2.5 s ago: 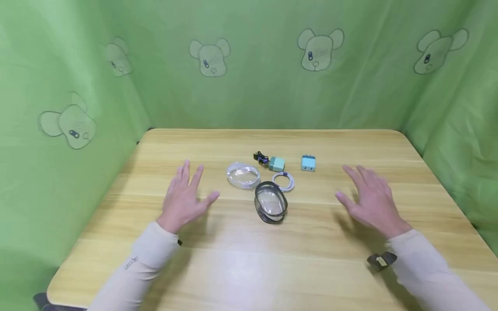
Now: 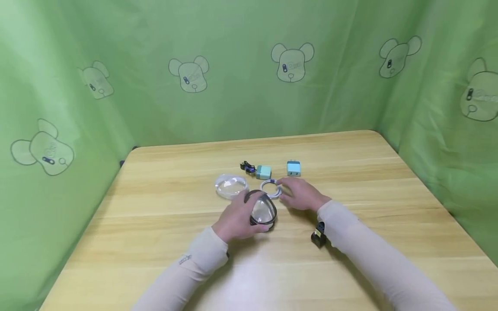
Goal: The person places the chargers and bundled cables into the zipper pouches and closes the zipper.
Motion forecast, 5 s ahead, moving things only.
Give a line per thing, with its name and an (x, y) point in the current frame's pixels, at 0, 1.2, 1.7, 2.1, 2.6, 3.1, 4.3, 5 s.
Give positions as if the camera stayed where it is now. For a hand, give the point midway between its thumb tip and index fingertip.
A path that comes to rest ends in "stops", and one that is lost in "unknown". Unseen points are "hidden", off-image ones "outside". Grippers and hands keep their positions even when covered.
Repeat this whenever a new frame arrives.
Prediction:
clear zipper pouch with black trim: (261, 211) (264, 211) (265, 210) (267, 210) (267, 210) (271, 202) (266, 194) (266, 192)
coiled white cable: (271, 188) (273, 189) (276, 189) (278, 189) (280, 187) (284, 185) (287, 183) (290, 180)
left hand: (278, 209) (281, 208) (279, 207) (280, 204) (279, 203) (283, 198) (275, 186) (275, 186)
right hand: (289, 190) (290, 195) (291, 198) (292, 197) (295, 194) (299, 192) (301, 189) (303, 186)

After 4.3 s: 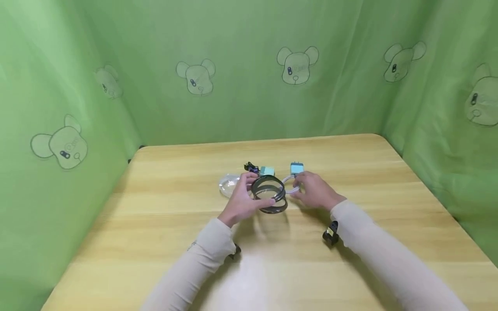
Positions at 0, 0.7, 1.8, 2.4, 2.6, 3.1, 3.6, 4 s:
clear zipper pouch with black trim: (269, 194) (269, 192) (265, 184) (259, 182) (257, 185) stops
coiled white cable: (290, 184) (293, 181) (295, 177) (294, 176) (293, 176) (292, 175) (290, 174) (288, 174)
left hand: (278, 186) (278, 186) (273, 180) (267, 178) (261, 174) (260, 175) stops
right hand: (304, 190) (306, 187) (309, 182) (309, 181) (309, 181) (307, 181) (305, 182) (304, 183)

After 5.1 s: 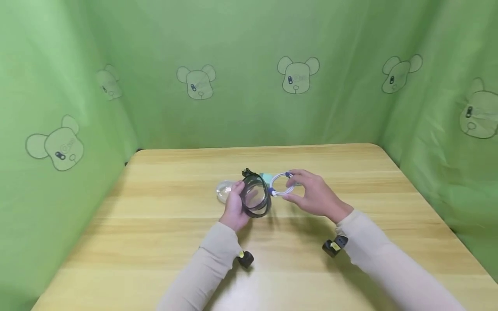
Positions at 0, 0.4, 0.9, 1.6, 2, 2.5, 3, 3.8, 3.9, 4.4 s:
clear zipper pouch with black trim: (256, 197) (256, 200) (258, 200) (262, 202) (268, 210) (266, 207) stops
coiled white cable: (282, 184) (281, 189) (275, 193) (268, 202) (273, 210) (269, 206) (266, 203) stops
left hand: (257, 180) (255, 183) (258, 183) (265, 183) (273, 192) (271, 187) (267, 185) stops
right hand: (298, 193) (295, 195) (290, 198) (284, 204) (287, 209) stops

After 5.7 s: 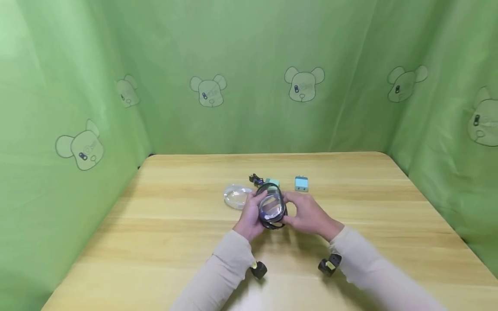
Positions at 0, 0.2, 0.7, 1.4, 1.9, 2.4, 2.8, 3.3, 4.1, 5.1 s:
right hand: (291, 212) (291, 213) (290, 212) (289, 211) (290, 210) (288, 203) (293, 194) (303, 185) (307, 181) (312, 182)

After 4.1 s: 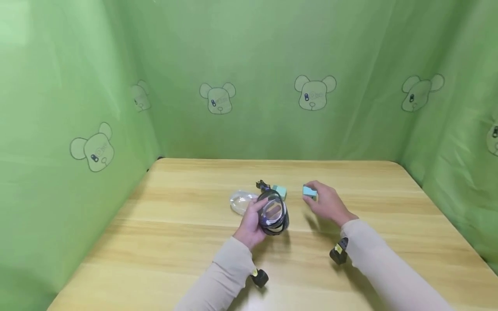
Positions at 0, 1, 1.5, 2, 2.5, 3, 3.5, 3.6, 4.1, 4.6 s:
right hand: (315, 189) (320, 190) (321, 191) (320, 192) (322, 197) (323, 201) (325, 197) stops

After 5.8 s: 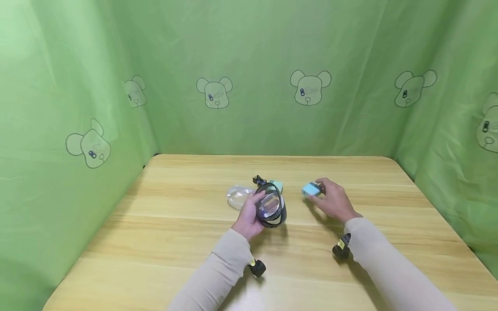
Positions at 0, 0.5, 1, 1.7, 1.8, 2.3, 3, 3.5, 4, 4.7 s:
light blue charger: (311, 189) (310, 190) (308, 189) (307, 190) (307, 190) (305, 190) (304, 189) (300, 190) (297, 189) (296, 190)
right hand: (324, 188) (323, 189) (321, 188) (319, 188) (319, 188) (318, 188) (317, 188) (313, 189) stops

